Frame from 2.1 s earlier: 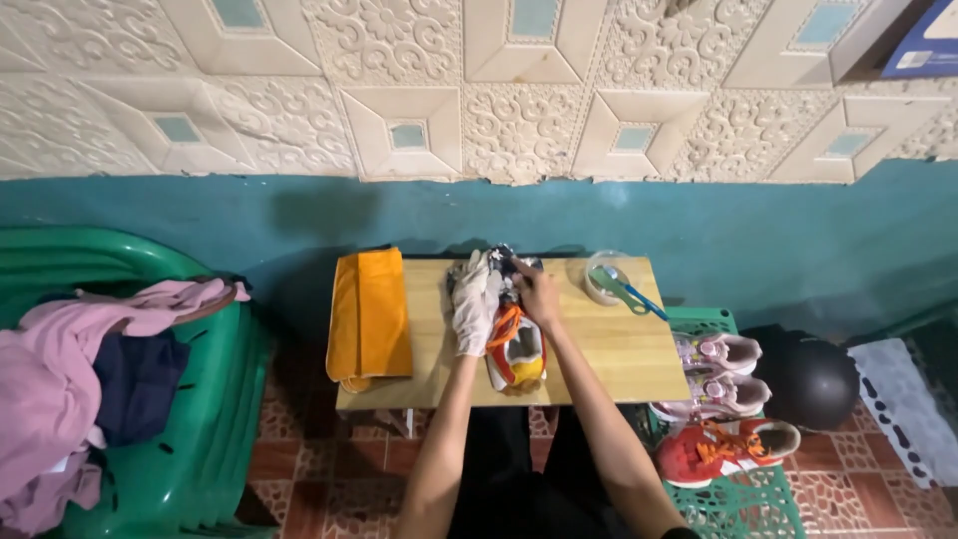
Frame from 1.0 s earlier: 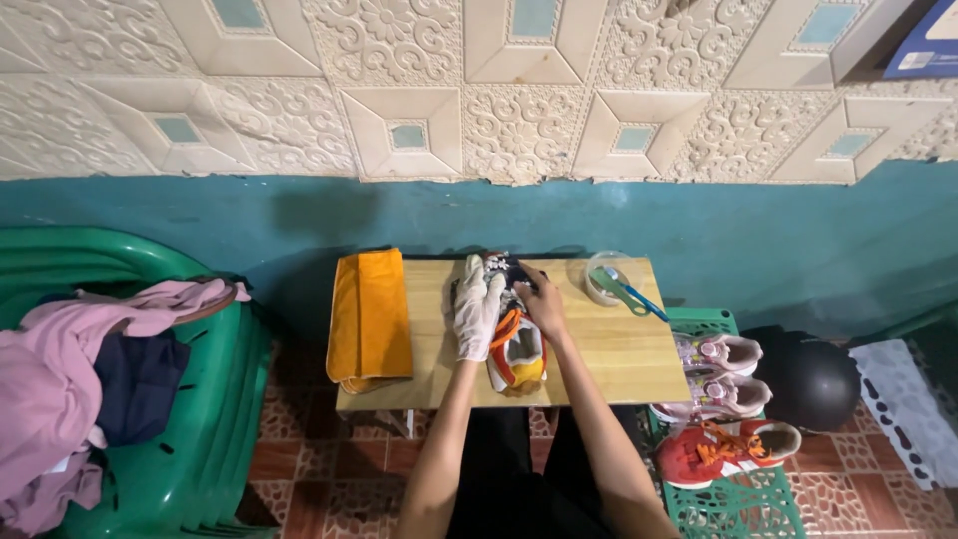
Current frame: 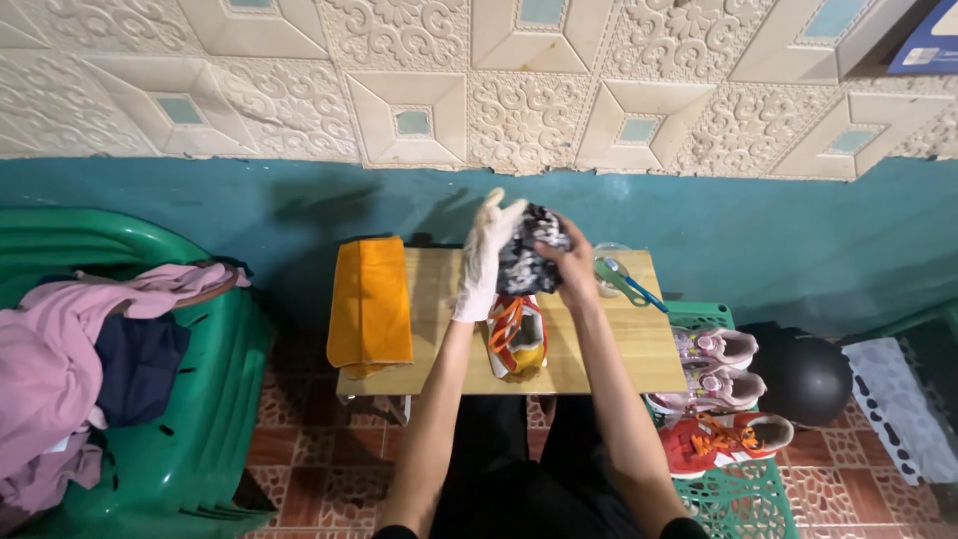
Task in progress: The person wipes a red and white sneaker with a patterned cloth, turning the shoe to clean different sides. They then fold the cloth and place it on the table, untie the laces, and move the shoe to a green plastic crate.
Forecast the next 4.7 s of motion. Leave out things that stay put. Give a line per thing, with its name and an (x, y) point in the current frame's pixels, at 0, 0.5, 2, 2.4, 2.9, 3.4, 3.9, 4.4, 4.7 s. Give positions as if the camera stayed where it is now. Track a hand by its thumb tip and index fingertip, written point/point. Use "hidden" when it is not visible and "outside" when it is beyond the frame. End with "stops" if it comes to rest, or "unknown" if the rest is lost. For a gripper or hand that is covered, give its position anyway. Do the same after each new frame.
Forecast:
red and white sneaker: (516, 317) (515, 312) (501, 287) (482, 279) (478, 278) (480, 275) (478, 274) (482, 266) (486, 273)
black and white patterned cloth: (530, 250) (523, 248) (553, 311) (541, 255) (512, 275) (505, 322) (527, 258) (492, 298) (485, 316)
left hand: (505, 215)/(517, 195) (540, 293)/(489, 242) (508, 322)/(492, 266) (478, 309)/(474, 263) (471, 284)/(473, 260) (478, 295)/(469, 251) (480, 292)/(473, 255) (473, 275)/(466, 253) (483, 279)/(470, 252)
right hand: (528, 250)/(549, 213) (524, 260)/(515, 229) (567, 306)/(575, 283) (548, 256)/(553, 222) (501, 298)/(492, 269) (515, 310)/(497, 288) (517, 275)/(513, 246) (479, 323)/(465, 296) (494, 336)/(465, 320)

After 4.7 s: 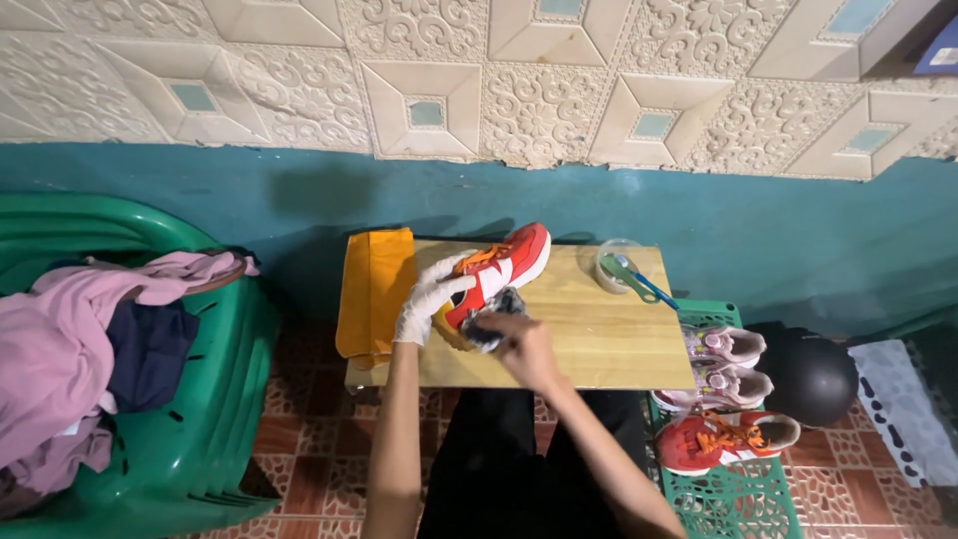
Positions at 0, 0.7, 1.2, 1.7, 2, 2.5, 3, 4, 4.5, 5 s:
black and white patterned cloth: (493, 320) (512, 292) (502, 325) (508, 323) (515, 317) (508, 319) (561, 273) (569, 255) (546, 244) (567, 249)
left hand: (491, 283)/(478, 254) (482, 285)/(473, 256) (480, 284)/(471, 254) (478, 284)/(468, 255) (479, 283)/(469, 254) (475, 283)/(465, 256) (475, 285)/(463, 256) (497, 288)/(494, 253) (505, 293)/(522, 284) (521, 318)/(485, 271)
right hand: (501, 341)/(472, 324) (518, 302)/(508, 281) (500, 346)/(475, 338) (487, 340)/(472, 334) (493, 331)/(480, 324) (493, 334)/(476, 330) (525, 281)/(520, 270) (586, 250)/(569, 229) (560, 247)/(542, 229) (541, 252)/(528, 236)

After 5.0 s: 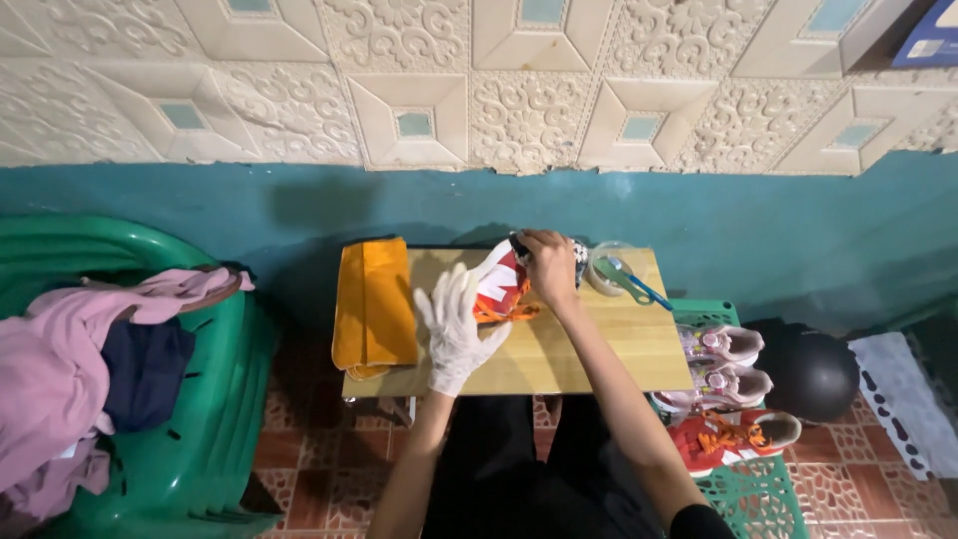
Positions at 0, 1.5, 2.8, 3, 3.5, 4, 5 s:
red and white sneaker: (498, 283) (491, 293) (492, 292) (493, 293) (492, 293) (493, 290) (485, 298)
black and white patterned cloth: (557, 252) (546, 252) (547, 254) (547, 253) (545, 253) (545, 250) (516, 275)
left hand: (511, 321)/(474, 276) (505, 312)/(461, 279) (501, 312)/(463, 280) (502, 311)/(464, 279) (501, 312)/(464, 280) (496, 319)/(465, 279) (479, 331)/(451, 282)
right hand: (531, 255)/(518, 240) (520, 267)/(509, 246) (518, 273)/(509, 247) (519, 271)/(510, 245) (521, 272)/(510, 246) (519, 267)/(510, 243) (484, 290)/(474, 281)

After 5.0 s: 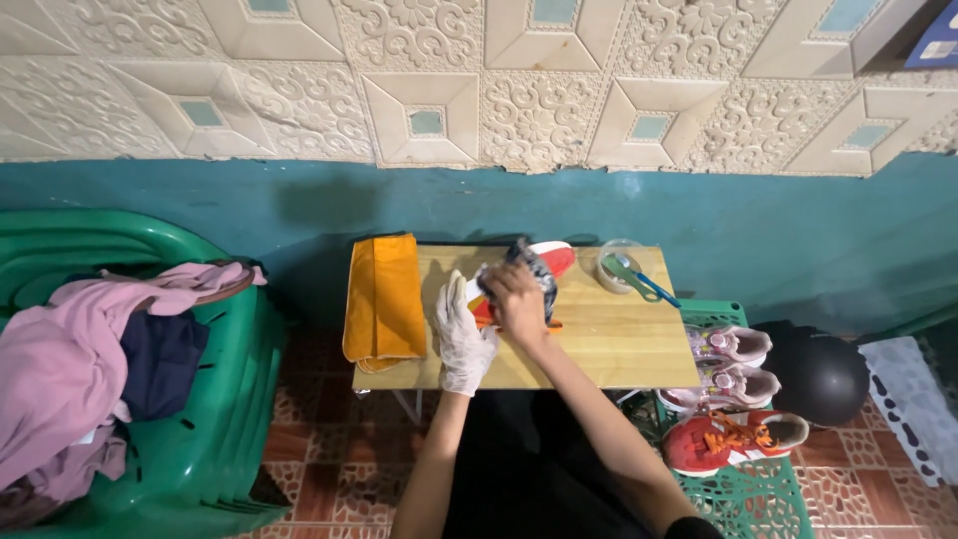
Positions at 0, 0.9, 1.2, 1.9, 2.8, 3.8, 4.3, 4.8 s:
black and white patterned cloth: (525, 274) (554, 255) (543, 257) (543, 262) (544, 251) (551, 258) (539, 271) (546, 275)
right hand: (493, 289)/(483, 280) (521, 262)/(515, 248) (516, 276)/(505, 258) (517, 282)/(503, 262) (529, 270)/(514, 247) (537, 260)/(526, 238) (540, 268)/(529, 238) (548, 283)/(565, 246)

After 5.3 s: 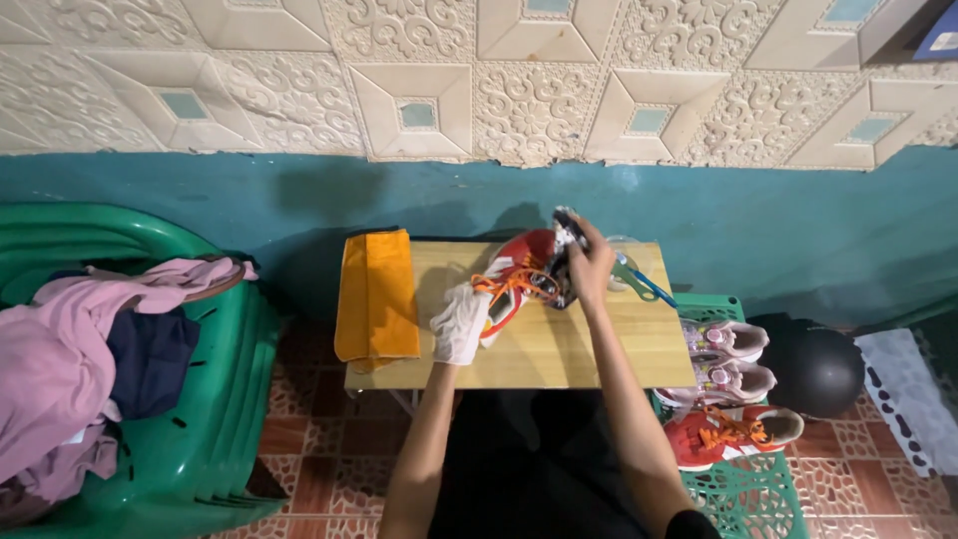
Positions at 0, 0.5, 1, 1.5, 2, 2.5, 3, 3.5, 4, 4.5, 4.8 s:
red and white sneaker: (507, 280) (510, 288) (511, 285) (507, 283) (511, 284) (515, 284) (517, 289) (504, 325) (506, 301) (511, 298) (516, 300)
black and white patterned cloth: (563, 258) (538, 241) (533, 282) (539, 264) (541, 272) (526, 346) (564, 292) (512, 279) (484, 246) (484, 250) (492, 247)
left hand: (489, 293)/(475, 287) (534, 306)/(497, 275) (510, 296)/(490, 283) (518, 293)/(494, 274) (520, 303)/(493, 283) (524, 295)/(494, 278) (513, 277)/(496, 254) (525, 256)/(502, 246) (485, 243)/(479, 227) (511, 261)/(490, 232) (516, 242)/(500, 233)
right hand: (571, 241)/(569, 212) (507, 252)/(509, 249) (514, 273)/(517, 269) (519, 234)/(524, 224) (539, 248)/(542, 238) (530, 296)/(531, 285) (601, 257)/(599, 241) (557, 263)/(547, 261) (508, 279)/(546, 254) (504, 304)/(538, 260) (516, 318)/(537, 262)

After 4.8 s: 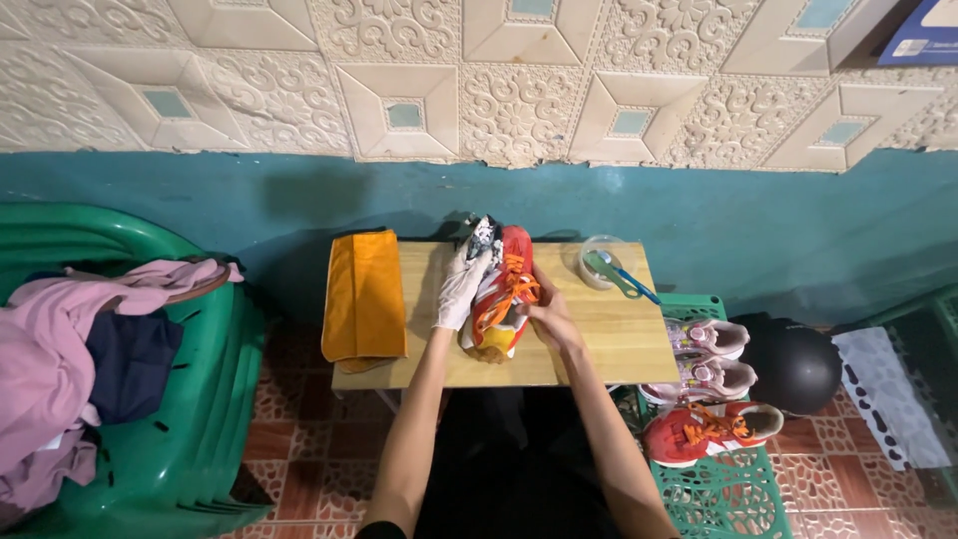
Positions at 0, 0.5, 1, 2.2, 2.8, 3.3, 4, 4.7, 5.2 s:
red and white sneaker: (504, 293) (506, 292) (512, 289) (514, 278) (517, 288) (525, 289) (534, 288) (532, 280) (511, 308)
black and white patterned cloth: (481, 241) (458, 257) (466, 273) (474, 251) (491, 241) (493, 278) (507, 284) (496, 284) (467, 244)
left hand: (504, 236)/(488, 227) (462, 243)/(446, 253) (468, 258)/(454, 267) (475, 238)/(456, 240) (486, 234)/(466, 240) (492, 269)/(477, 281) (495, 284)/(498, 293) (470, 284)/(447, 269) (461, 268)/(459, 242)
right hand: (505, 311)/(526, 256) (517, 308)/(529, 266) (535, 306)/(540, 271) (488, 317)/(521, 229) (502, 311)/(509, 266) (512, 305)/(514, 271) (521, 300)/(523, 272) (513, 291)/(523, 263) (500, 335)/(502, 280)

